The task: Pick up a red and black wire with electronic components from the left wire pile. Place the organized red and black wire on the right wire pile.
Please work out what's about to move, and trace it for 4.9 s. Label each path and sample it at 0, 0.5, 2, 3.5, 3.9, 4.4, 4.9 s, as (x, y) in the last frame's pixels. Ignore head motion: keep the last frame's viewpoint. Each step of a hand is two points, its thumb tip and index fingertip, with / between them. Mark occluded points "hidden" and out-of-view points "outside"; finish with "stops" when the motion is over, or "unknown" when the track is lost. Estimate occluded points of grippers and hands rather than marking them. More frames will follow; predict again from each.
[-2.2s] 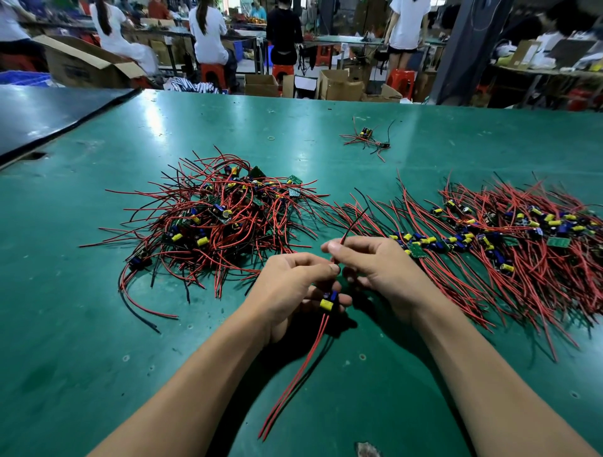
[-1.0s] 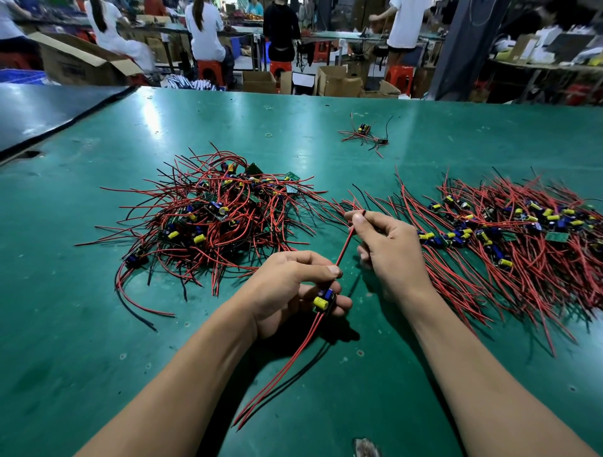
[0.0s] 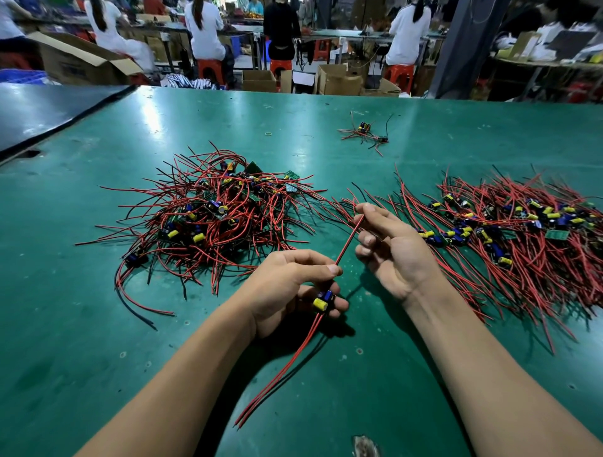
small circuit board with red and black wires: (323, 302) (321, 267) hidden hidden hidden hidden hidden
small circuit board with red and black wires: hidden hidden (270, 250) (275, 251) (291, 239) (294, 229) (304, 252)
left hand: (340, 275)/(338, 274) (301, 222)/(320, 237) (284, 243)/(271, 225) (292, 249)/(269, 239) (314, 237)/(295, 231) (291, 201)/(307, 228) (312, 228)/(316, 243)
right hand: (360, 208)/(359, 210) (354, 213)/(344, 220) (346, 248)/(347, 247) (325, 253)/(323, 255) (322, 257)/(321, 245) (325, 227)/(330, 243) (348, 217)/(327, 232)

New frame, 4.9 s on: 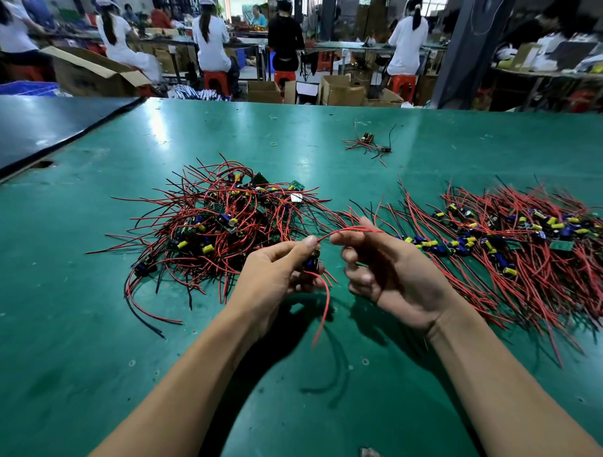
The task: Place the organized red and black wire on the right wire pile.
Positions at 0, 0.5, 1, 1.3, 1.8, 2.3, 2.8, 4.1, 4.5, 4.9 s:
small circuit board with red and black wires: (310, 263) (335, 291) (330, 309) (335, 299) (325, 298) (329, 316) (320, 301) (308, 256) (317, 233) (324, 240)
left hand: (318, 239)/(322, 254) (347, 276)/(347, 281) (349, 297)/(335, 295) (344, 281)/(344, 288) (334, 276)/(332, 280) (346, 293)/(342, 298) (335, 273)/(336, 283) (302, 232)/(306, 239) (300, 225)/(301, 221) (311, 236)/(331, 254)
right hand: (353, 229)/(333, 243) (337, 247)/(336, 252) (330, 256)/(354, 275) (331, 248)/(351, 273) (328, 262)/(327, 262) (357, 235)/(356, 245) (340, 239)/(336, 254) (311, 281)/(317, 278) (338, 226)/(329, 247) (347, 227)/(341, 246)

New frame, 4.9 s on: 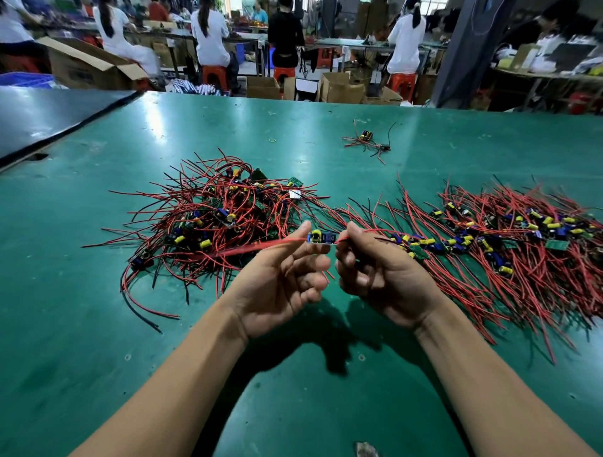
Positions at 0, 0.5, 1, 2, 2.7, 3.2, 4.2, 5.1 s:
small circuit board with red and black wires: (322, 236) (337, 249) (343, 271) (328, 296) (325, 294) (322, 306) (314, 306) (320, 292)
left hand: (310, 232)/(330, 250) (335, 256)/(322, 249) (343, 275)/(353, 261) (339, 282)/(339, 286) (331, 266)/(335, 268) (338, 277)/(339, 279) (342, 282)/(340, 287) (331, 265)/(332, 267)
right hand: (346, 224)/(339, 243) (347, 227)/(339, 245) (340, 245)/(335, 240) (343, 244)/(341, 239) (326, 256)/(324, 255) (349, 227)/(349, 236) (354, 227)/(356, 229) (376, 204)/(359, 234)

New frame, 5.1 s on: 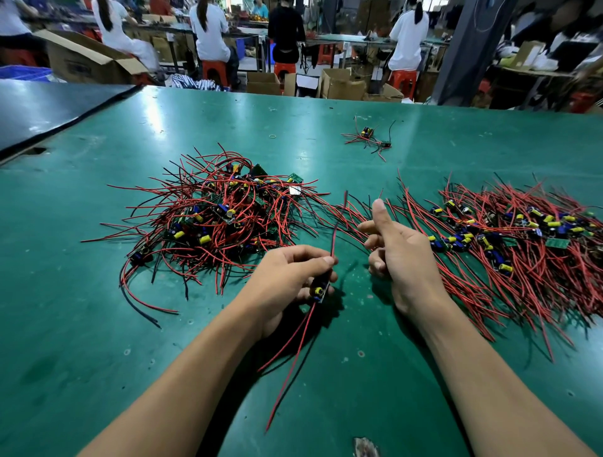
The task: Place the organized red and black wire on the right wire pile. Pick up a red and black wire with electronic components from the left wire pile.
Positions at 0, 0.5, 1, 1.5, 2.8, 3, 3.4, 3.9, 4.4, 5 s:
small circuit board with red and black wires: (319, 287) (323, 258) (395, 240) (396, 240) hidden hidden hidden hidden hidden hidden
small circuit board with red and black wires: hidden hidden hidden (273, 253) (341, 278) (332, 241) (346, 243) (332, 267) (327, 284) (326, 296)
left hand: (331, 261)/(332, 263) (296, 217)/(324, 227) (281, 242)/(266, 229) (280, 250)/(277, 247) (351, 285)/(338, 294) (347, 279)/(345, 294) (323, 237)/(332, 259) (335, 260)/(338, 260) (332, 269)/(337, 275) (337, 279)/(337, 285)
right hand: (377, 200)/(359, 230) (309, 260)/(321, 250) (371, 232)/(374, 222) (340, 255)/(342, 251) (317, 275)/(308, 249) (334, 229)/(329, 242) (340, 221)/(338, 249) (331, 238)/(331, 242) (328, 247)/(320, 250) (339, 237)/(348, 235)

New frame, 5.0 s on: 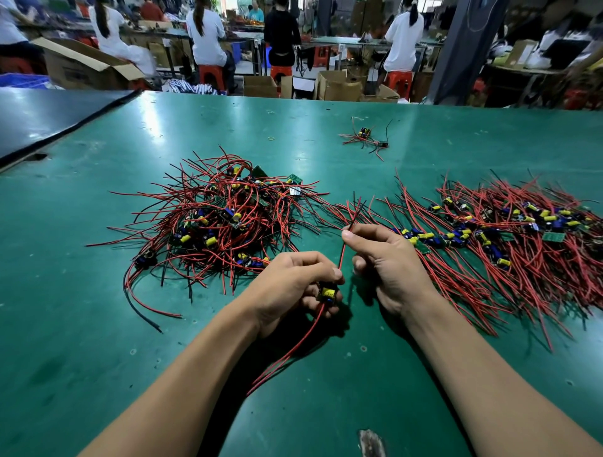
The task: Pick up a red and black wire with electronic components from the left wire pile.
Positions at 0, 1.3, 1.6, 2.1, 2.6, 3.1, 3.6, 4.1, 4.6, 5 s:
small circuit board with red and black wires: (328, 293) (312, 310) (313, 310) (312, 311) (317, 301) (288, 256) (323, 219) (326, 250) (335, 283) (331, 288)
left hand: (338, 275)/(338, 281) (339, 269)/(337, 273) (338, 270)/(335, 274) (337, 272)/(334, 277) (335, 258)/(333, 261) (276, 211)/(280, 210) (282, 211)/(285, 210) (321, 230)/(336, 249) (339, 272)/(327, 269) (338, 268)/(339, 277)
right hand: (339, 234)/(348, 233) (349, 224)/(357, 227) (341, 228)/(339, 236) (342, 238)/(344, 246) (368, 219)/(366, 219) (287, 291)/(314, 279) (338, 216)/(334, 234) (334, 238)/(332, 249) (334, 242)/(330, 245) (328, 251)/(322, 256)

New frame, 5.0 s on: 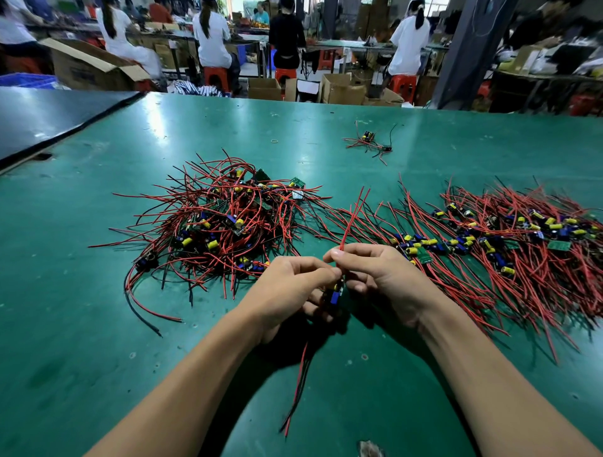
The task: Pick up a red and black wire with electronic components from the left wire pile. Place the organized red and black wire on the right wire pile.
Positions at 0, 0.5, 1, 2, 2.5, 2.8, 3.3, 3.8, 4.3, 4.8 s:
small circuit board with red and black wires: (333, 295) (330, 307) (327, 304) (326, 265) (394, 233) hidden hidden hidden hidden hidden
small circuit board with red and black wires: hidden hidden hidden hidden hidden hidden (302, 265) (336, 268) (310, 250) (360, 244)
left hand: (340, 275)/(341, 284) (345, 287)/(340, 296) (337, 285)/(336, 289) (299, 226)/(321, 246) (307, 266)/(306, 255) (298, 261)/(284, 256) (325, 254)/(315, 262) (336, 247)/(341, 252) (292, 214)/(306, 225) (332, 248)/(332, 243)
right hand: (330, 257)/(324, 262) (368, 224)/(361, 243) (347, 239)/(345, 249) (354, 225)/(350, 233) (377, 230)/(391, 211) (331, 255)/(332, 242) (339, 263)/(334, 249) (317, 285)/(311, 277) (320, 247)/(312, 241) (385, 203)/(373, 219)

